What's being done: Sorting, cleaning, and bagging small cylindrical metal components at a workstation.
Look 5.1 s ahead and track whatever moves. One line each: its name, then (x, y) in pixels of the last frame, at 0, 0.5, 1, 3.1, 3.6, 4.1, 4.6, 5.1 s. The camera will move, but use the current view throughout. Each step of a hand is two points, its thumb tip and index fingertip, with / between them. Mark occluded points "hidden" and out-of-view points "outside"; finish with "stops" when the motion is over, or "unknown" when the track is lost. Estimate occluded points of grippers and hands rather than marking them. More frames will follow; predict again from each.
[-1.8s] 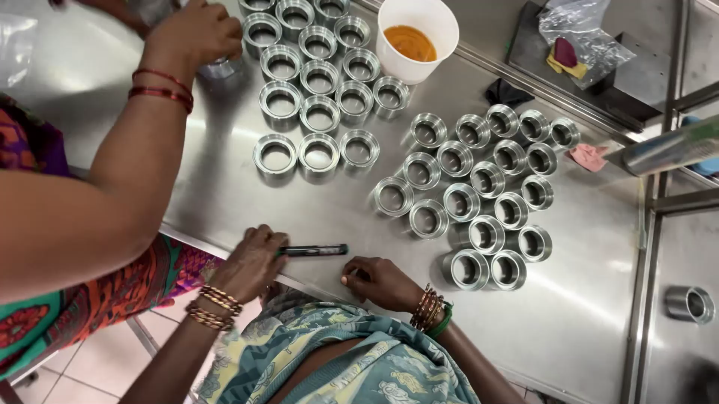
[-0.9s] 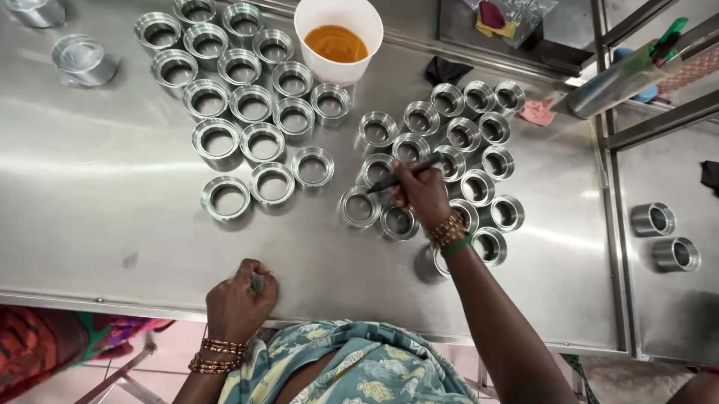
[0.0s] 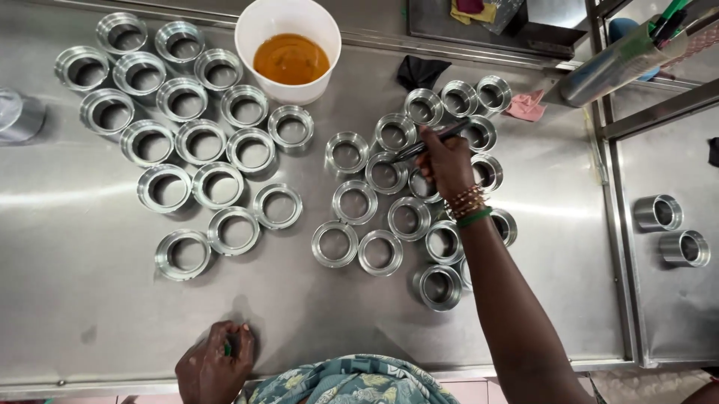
black marker pen: (429, 140) (438, 117) (391, 114) (529, 143) (484, 143) (465, 178) (452, 183) (424, 250)
right hand: (426, 128)/(423, 149) (423, 113)/(425, 132) (382, 99)/(388, 127) (539, 128)/(525, 142) (489, 126)/(482, 139) (461, 166)/(454, 186) (450, 168)/(448, 192) (421, 236)/(417, 255)

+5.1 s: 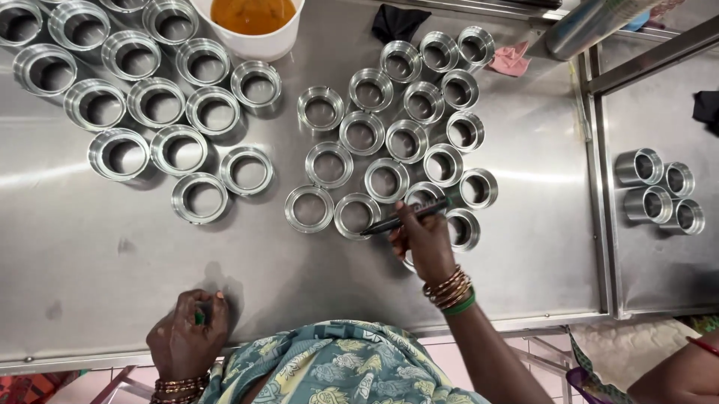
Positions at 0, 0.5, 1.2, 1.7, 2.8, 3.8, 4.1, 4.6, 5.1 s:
black marker pen: (407, 217) (440, 206) (475, 213) (478, 230) (446, 163) (514, 128) (530, 125) (528, 159) (363, 271)
green marker cap: (200, 315) (200, 313) (192, 314) (188, 306) (190, 315) hidden hidden (180, 301) hidden
left hand: (216, 293)/(203, 294) (217, 290)/(205, 293) (211, 292)/(198, 293) (206, 285)/(194, 290) (224, 92)/(233, 64) (182, 296)/(172, 308) (180, 290)/(170, 301) (200, 276)/(194, 282) (321, 264)/(350, 266)
right hand: (403, 203)/(399, 222) (436, 193)/(426, 207) (472, 200)/(461, 217) (476, 216)/(464, 233) (444, 145)/(441, 169) (520, 116)/(510, 133) (528, 113)/(515, 129) (524, 151)/(507, 160) (336, 275)/(334, 274)

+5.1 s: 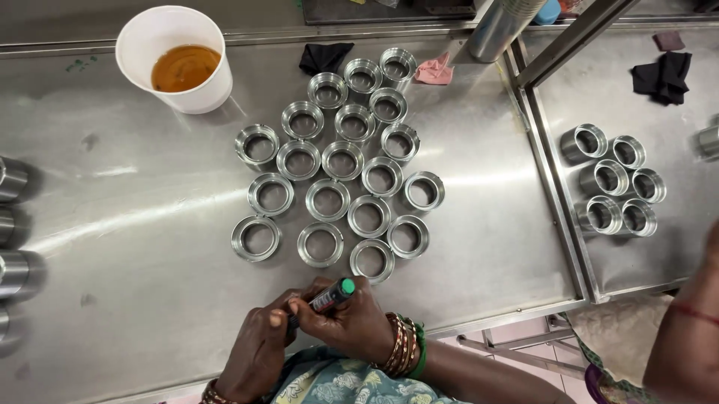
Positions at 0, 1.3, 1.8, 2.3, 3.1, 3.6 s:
black marker pen: (324, 301) hidden hidden hidden (257, 331) (237, 310)
steel ring: (397, 64) (420, 104) (357, 134) (303, 172) (277, 192) (277, 192)
steel ring: (362, 76) (384, 102) (320, 126) (275, 145) stops
steel ring: (327, 91) (341, 107) (279, 114) (249, 110) (267, 110) (267, 110)
steel ring: (388, 107) (412, 145) (365, 178) (310, 210) (239, 231) (231, 252)
steel ring: (355, 123) (371, 147) (320, 167) (258, 197) (177, 220) (219, 204)
steel ring: (302, 120) (323, 143) (281, 152) (235, 151) (234, 143) (234, 143)
steel ring: (400, 143) (441, 178) (403, 202) (340, 246) (309, 239) (291, 236)
steel ring: (257, 145) (286, 165) (248, 180) (187, 160) (183, 144) (183, 144)
steel ring: (299, 159) (326, 184) (290, 197) (221, 194) (150, 197) (127, 208)
steel ring: (342, 162) (372, 190) (337, 205) (266, 216) (223, 202) (249, 202)
steel ring: (382, 176) (412, 208) (374, 229) (296, 254) (246, 245) (240, 245)
steel ring: (271, 194) (287, 215) (245, 229) (171, 202) (96, 179) (73, 191)
steel ring: (327, 200) (331, 228) (293, 242) (214, 230) (164, 197) (193, 193)
steel ring: (424, 191) (456, 221) (422, 241) (363, 287) hidden hidden
steel ring: (368, 217) (378, 233) (337, 255) (246, 265) (185, 238) (190, 236)
steel ring: (408, 236) (420, 252) (380, 275) (284, 298) (225, 265) (234, 277)
steel ring: (256, 238) (282, 263) (261, 279) (186, 257) (154, 215) (163, 210)
steel ring: (320, 245) (345, 274) (306, 292) (212, 303) (155, 276) (161, 271)
steel ring: (372, 260) (390, 288) (325, 311) (248, 339) (161, 323) (103, 340)
left hand: (275, 303)/(316, 298) (442, 282)/(440, 260) unknown
right hand: (293, 311)/(294, 310) (399, 112)/(403, 85) (343, 149)/(339, 118) (293, 166)/(300, 145) unknown

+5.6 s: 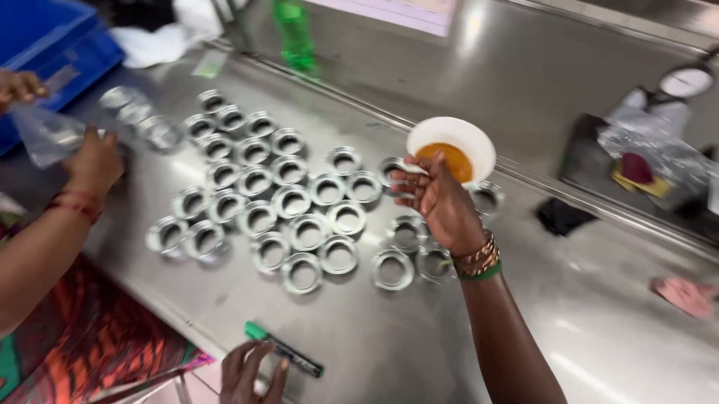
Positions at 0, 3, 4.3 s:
left hand: (281, 360)/(267, 343) outside (56, 229)/(81, 208)
right hand: (442, 156)/(405, 165) (441, 341)/(434, 329) (357, 267)/(341, 270)

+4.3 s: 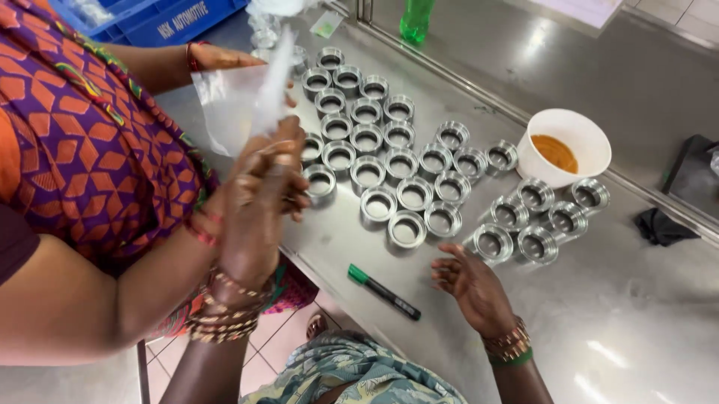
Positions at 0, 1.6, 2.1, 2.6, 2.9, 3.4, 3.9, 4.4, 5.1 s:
black marker pen: (389, 295) (389, 295) (389, 295) (389, 295) (389, 295) (389, 295) (389, 295) (389, 295) (491, 287)
green marker cap: (357, 274) (357, 274) (357, 274) (357, 274) (357, 274) hidden hidden hidden (476, 269)
stack of clear plastic bags: hidden outside outside outside (280, 6) (400, 210) (373, 244) (322, 227) (355, 226)
left hand: (278, 160)/(291, 148) (281, 16)/(281, 8) (278, 9)/(275, 9) outside outside (343, 201)/(352, 194) (296, 239)/(304, 233) (271, 227)/(272, 232) (361, 282)/(365, 262)

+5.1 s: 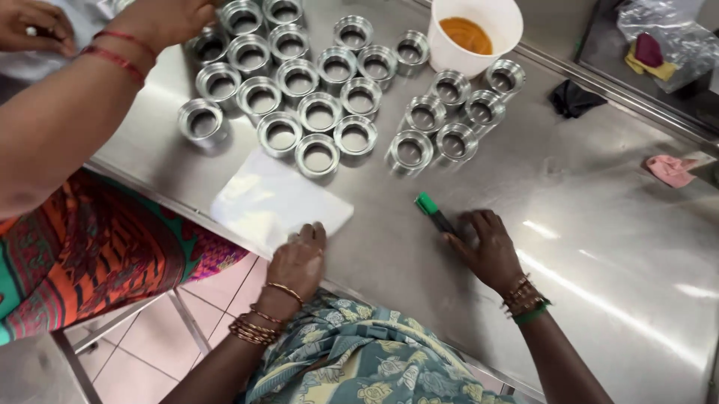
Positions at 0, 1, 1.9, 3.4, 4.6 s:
black marker pen: (443, 222) (476, 262) stops
green marker cap: (426, 204) hidden (442, 244) stops
stack of clear plastic bags: (281, 204) (266, 208) stops
clear plastic bag: hidden (325, 221) (341, 239) (240, 188) (240, 188)
steel ring: (410, 150) (386, 208) (340, 222) (240, 188) (240, 188)
steel ring: (355, 135) (355, 135) (355, 135) (394, 207) (346, 227)
left hand: (311, 250)/(310, 226) (333, 235)/(313, 244) (323, 235)/(324, 248) (338, 257)/(329, 259) (330, 218)/(324, 239)
right hand: (447, 233)/(459, 212) (373, 222)/(391, 188) (326, 249)/(319, 195) (415, 210)/(389, 196) (359, 222)/(361, 218)

